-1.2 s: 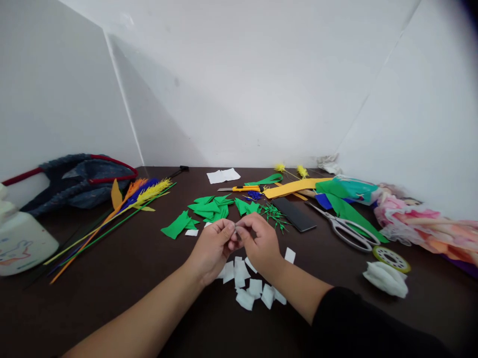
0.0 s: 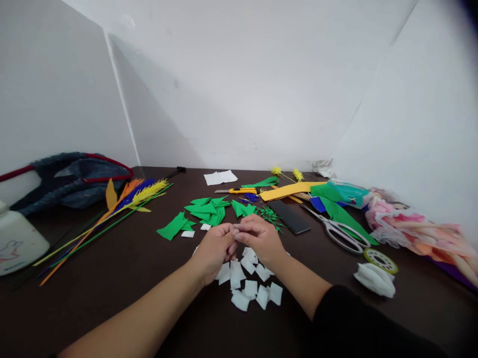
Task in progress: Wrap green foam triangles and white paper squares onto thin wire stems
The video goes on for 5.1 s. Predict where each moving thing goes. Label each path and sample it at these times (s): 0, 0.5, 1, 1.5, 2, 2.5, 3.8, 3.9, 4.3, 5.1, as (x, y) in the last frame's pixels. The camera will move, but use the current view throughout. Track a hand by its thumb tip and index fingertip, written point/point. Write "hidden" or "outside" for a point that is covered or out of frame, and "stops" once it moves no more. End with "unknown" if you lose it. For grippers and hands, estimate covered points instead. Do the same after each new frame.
white paper square: (235, 230) (229, 234) (229, 247) (224, 243) (234, 234) hidden (237, 230) (237, 230) (232, 228) (238, 231)
green foam triangle: (173, 227) (173, 227) (173, 227) (173, 227) (173, 227) (176, 226) (231, 217) (231, 218) (224, 216) (227, 220)
left hand: (242, 228)/(237, 240) (234, 245)/(235, 246) (231, 246)/(226, 252) (230, 241)/(224, 251) (177, 214)/(178, 214) (170, 233)/(171, 229) (236, 228)/(226, 225) (238, 231)/(228, 225) (232, 227)/(222, 223) (237, 231)/(236, 232)
right hand: (236, 235)/(234, 229) (235, 243)/(227, 239) (228, 250)/(235, 254) (227, 248)/(224, 246) (236, 232)/(242, 239) (246, 221)/(257, 234) (242, 231)/(238, 231) (240, 231)/(238, 232) (238, 226)/(236, 225) (238, 232)/(240, 228)

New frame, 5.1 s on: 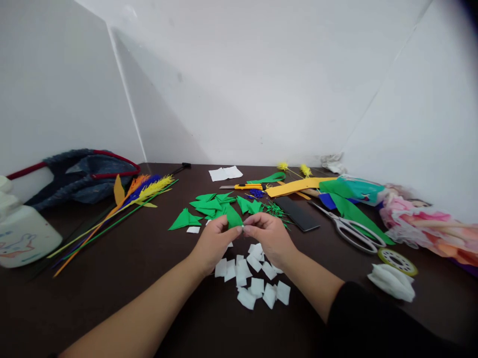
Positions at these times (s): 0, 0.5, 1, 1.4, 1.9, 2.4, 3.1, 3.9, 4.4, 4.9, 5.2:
green foam triangle: (232, 217) (239, 224) (236, 226) (230, 221) (232, 229) (231, 228) (240, 230) (239, 223) (239, 224) (230, 222) (232, 224)
left hand: (242, 228)/(242, 229) (242, 229)/(244, 233) (246, 226)/(246, 228) (243, 222)/(243, 230) (240, 231)/(242, 238) (239, 230)/(237, 239) (245, 236)/(244, 244) (243, 229)/(238, 241) (247, 234)/(248, 238) (240, 226)/(243, 235) (243, 232)/(251, 227)
right hand: (244, 229)/(246, 225) (246, 229)/(244, 225) (250, 226)/(240, 223) (250, 226)/(238, 221) (246, 231)/(243, 228) (247, 230)/(238, 230) (247, 237)/(253, 233) (248, 229)/(244, 225) (251, 229)/(251, 228) (247, 230)/(243, 231) (246, 228)/(240, 223)

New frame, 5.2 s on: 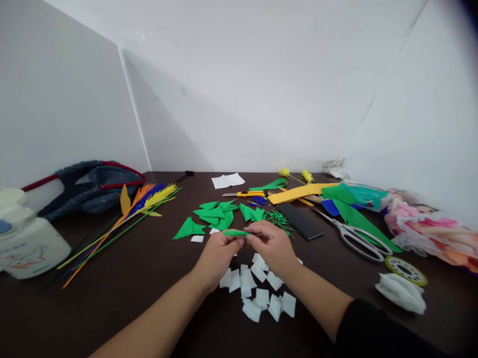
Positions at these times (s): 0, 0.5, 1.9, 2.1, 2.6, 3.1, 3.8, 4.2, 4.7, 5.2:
green foam triangle: (236, 234) (239, 248) (246, 244) (248, 245) (241, 248) (238, 249) (243, 241) (234, 255) (241, 258) (248, 243)
left hand: (247, 241)/(254, 236) (240, 239)/(245, 245) (248, 247)/(248, 246) (248, 243)/(251, 255) (247, 253)/(243, 247) (240, 250)/(239, 255) (242, 242)/(238, 249) (244, 235)/(250, 250) (247, 245)/(242, 249) (248, 247)/(244, 247)
right hand: (250, 237)/(244, 232) (246, 247)/(240, 252) (253, 242)/(250, 244) (253, 243)/(249, 247) (251, 246)/(247, 246) (249, 249)/(244, 252) (241, 245)/(239, 236) (246, 237)/(244, 238) (248, 240)/(243, 237) (253, 238)/(253, 245)

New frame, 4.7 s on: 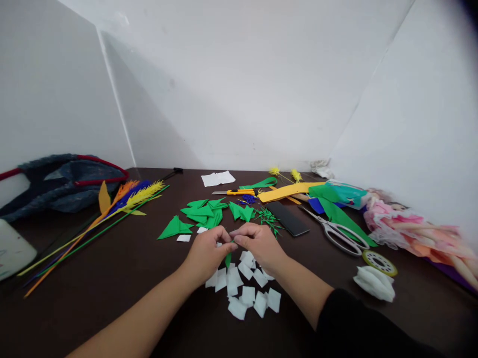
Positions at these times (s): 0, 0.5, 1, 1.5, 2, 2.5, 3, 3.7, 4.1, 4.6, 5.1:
green foam triangle: (228, 258) (236, 242) (233, 245) (230, 256) (223, 259) (227, 245) (230, 243) (229, 253) (232, 246) (236, 239) (224, 260)
left hand: (234, 244)/(230, 248) (236, 246)/(232, 246) (235, 248)/(231, 247) (237, 240)/(235, 253) (236, 241)/(231, 252) (228, 248)/(223, 251) (231, 244)/(225, 249) (241, 237)/(241, 251) (238, 239)/(236, 247) (235, 242)/(238, 248) (234, 243)/(230, 249)
right hand: (235, 239)/(230, 236) (241, 237)/(241, 244) (240, 241)/(238, 245) (240, 240)/(238, 245) (236, 239)/(232, 245) (233, 243)/(231, 248) (236, 237)/(239, 244) (242, 236)/(241, 243) (243, 233)/(245, 240) (241, 230)/(240, 239) (233, 240)/(232, 240)

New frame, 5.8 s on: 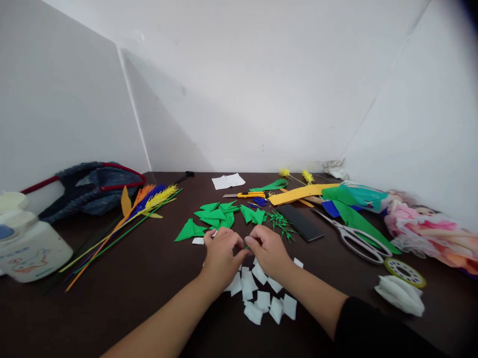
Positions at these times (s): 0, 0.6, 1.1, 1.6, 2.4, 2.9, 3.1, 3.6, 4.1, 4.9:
left hand: (248, 252)/(242, 251) (250, 248)/(245, 255) (254, 251)/(248, 257) (259, 253)/(251, 246) (250, 247)/(246, 249) (250, 246)/(250, 253) (246, 238)/(248, 258) (249, 239)/(249, 255) (251, 245)/(248, 248) (256, 244)/(256, 253)
right hand: (249, 239)/(254, 247) (252, 249)/(247, 239) (253, 243)/(260, 250) (255, 243)/(258, 248) (251, 242)/(252, 248) (250, 242)/(252, 250) (249, 241)/(251, 250) (250, 240)/(252, 249) (253, 236)/(257, 244) (256, 245)/(252, 241)

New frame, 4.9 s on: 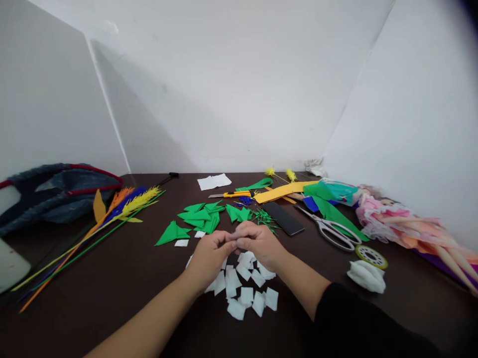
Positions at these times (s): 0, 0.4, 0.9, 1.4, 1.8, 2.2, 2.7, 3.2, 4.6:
green foam triangle: (234, 246) (237, 248) (234, 246) (230, 251) (234, 253) (235, 249) (244, 247) (235, 247) (236, 242)
left hand: (237, 241)/(238, 251) (240, 250)/(237, 261) (233, 246)/(232, 259) (234, 248)/(232, 262) (238, 249)/(236, 263) (237, 245)/(240, 257) (243, 257)/(244, 265) (240, 242)/(237, 253) (235, 250)/(231, 260)
right hand: (237, 242)/(234, 238) (235, 239)/(246, 246) (235, 228)/(238, 239) (231, 238)/(238, 245) (231, 235)/(246, 241) (237, 235)/(240, 240) (244, 230)/(256, 236) (239, 233)/(236, 233) (232, 231)/(242, 240)

